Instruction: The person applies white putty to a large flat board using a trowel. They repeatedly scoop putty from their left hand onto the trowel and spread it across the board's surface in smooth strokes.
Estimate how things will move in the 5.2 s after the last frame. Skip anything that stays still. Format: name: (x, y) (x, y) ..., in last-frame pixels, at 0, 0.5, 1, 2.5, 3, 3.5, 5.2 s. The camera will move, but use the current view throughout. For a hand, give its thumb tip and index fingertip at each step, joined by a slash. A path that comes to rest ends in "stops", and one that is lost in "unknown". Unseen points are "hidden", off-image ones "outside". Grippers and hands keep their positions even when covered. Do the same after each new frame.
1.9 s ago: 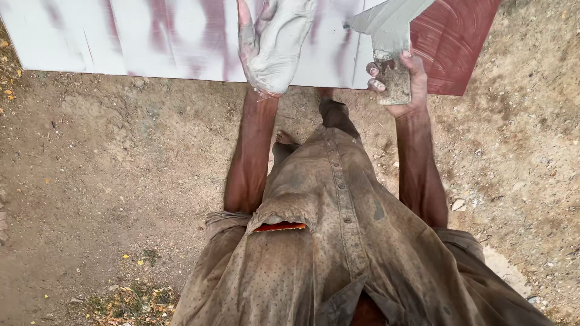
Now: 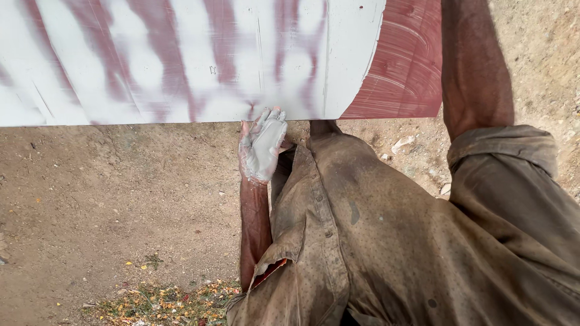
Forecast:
metal putty trowel: hidden (362, 104) (327, 146) hidden hidden hidden hidden
lump of white putty: (266, 148) (255, 185) (251, 177) hidden hidden hidden (256, 141)
left hand: (241, 122)/(268, 108) (233, 167)/(261, 150) (232, 161)/(256, 138) (267, 106)/(286, 90) (265, 103)/(285, 87) (259, 140)/(283, 120) (215, 120)/(241, 96)

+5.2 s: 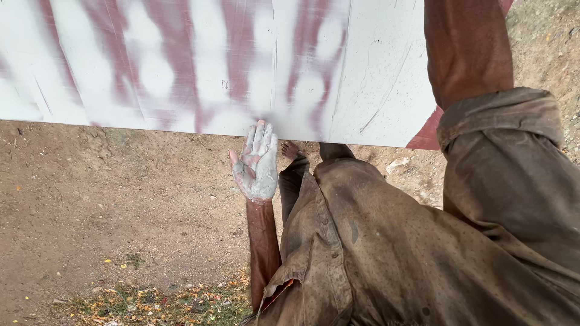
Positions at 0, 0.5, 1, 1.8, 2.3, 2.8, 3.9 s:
metal putty trowel: hidden hidden hidden (371, 215) (387, 139) hidden (325, 201)
lump of white putty: (265, 174) (268, 172) (266, 180) (325, 188) (276, 169) (262, 186) (301, 175)
left hand: (227, 150)/(255, 126) (232, 149)/(259, 126) (233, 154)/(265, 132) (300, 154)/(340, 153) (231, 152)/(269, 140) (229, 172)/(257, 151) (265, 153)/(311, 138)

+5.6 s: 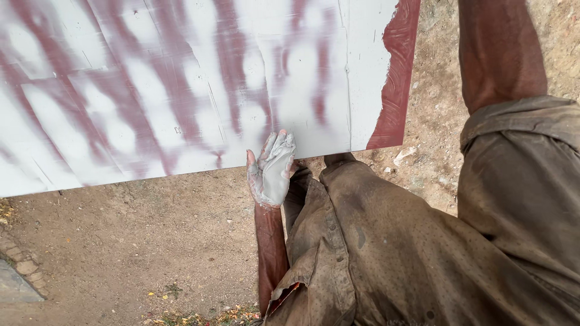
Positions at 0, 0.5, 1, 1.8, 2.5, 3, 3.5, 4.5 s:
metal putty trowel: hidden hidden hidden (354, 191) (369, 179) (392, 138) (410, 105) (378, 152)
lump of white putty: (275, 174) (275, 158) (287, 153) (335, 163) (352, 157) hidden hidden hidden
left hand: (247, 150)/(274, 131) (245, 136)/(273, 117) (259, 129)/(288, 111) (326, 144)/(359, 102) (299, 99)/(357, 110) (275, 141)/(301, 129) (282, 146)/(310, 135) (285, 163)/(308, 150)

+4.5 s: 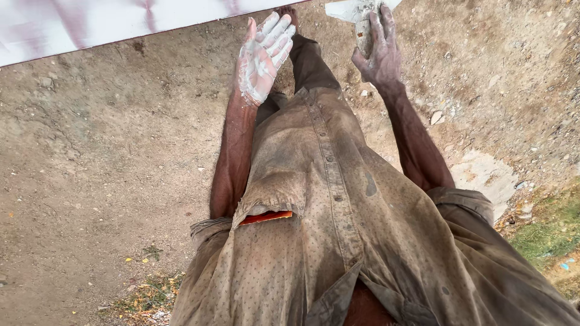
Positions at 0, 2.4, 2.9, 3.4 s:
left hand: (248, 25)/(276, 14) (180, 74)/(208, 49) (185, 73)/(213, 48) (186, 82)/(213, 52)

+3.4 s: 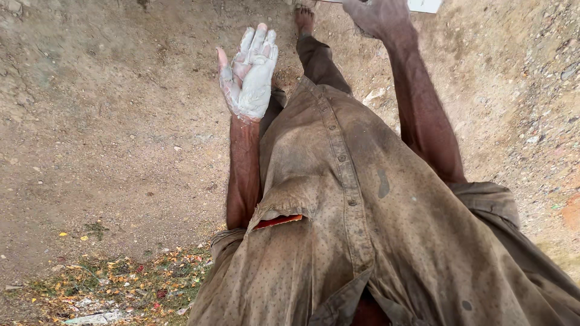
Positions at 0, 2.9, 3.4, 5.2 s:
lump of white putty: (256, 86) (267, 51) (306, 60) outside
left hand: (216, 53)/(251, 30) (226, 18)/outside (304, 16)/(334, 6) outside
right hand: (349, 21)/outside outside (447, 99)/(422, 66) unknown

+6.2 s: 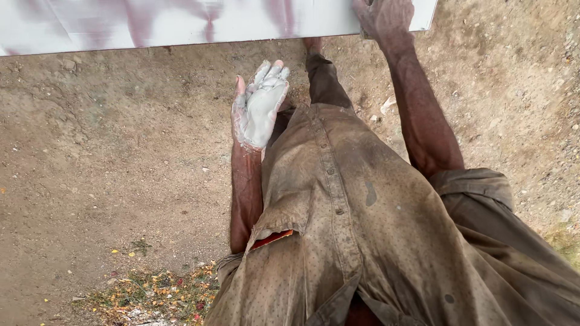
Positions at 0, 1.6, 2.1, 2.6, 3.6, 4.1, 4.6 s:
metal putty trowel: hidden hidden hidden (363, 43) (366, 15) hidden hidden
lump of white putty: (261, 110) (259, 109) (267, 106) (262, 109) (276, 24) (259, 96) (262, 92)
left hand: (239, 79)/(269, 62) (222, 94)/(246, 73) (230, 92)/(254, 71) (226, 90)/(255, 67) (227, 6)/outside (223, 85)/(248, 56) (224, 80)/(251, 51)

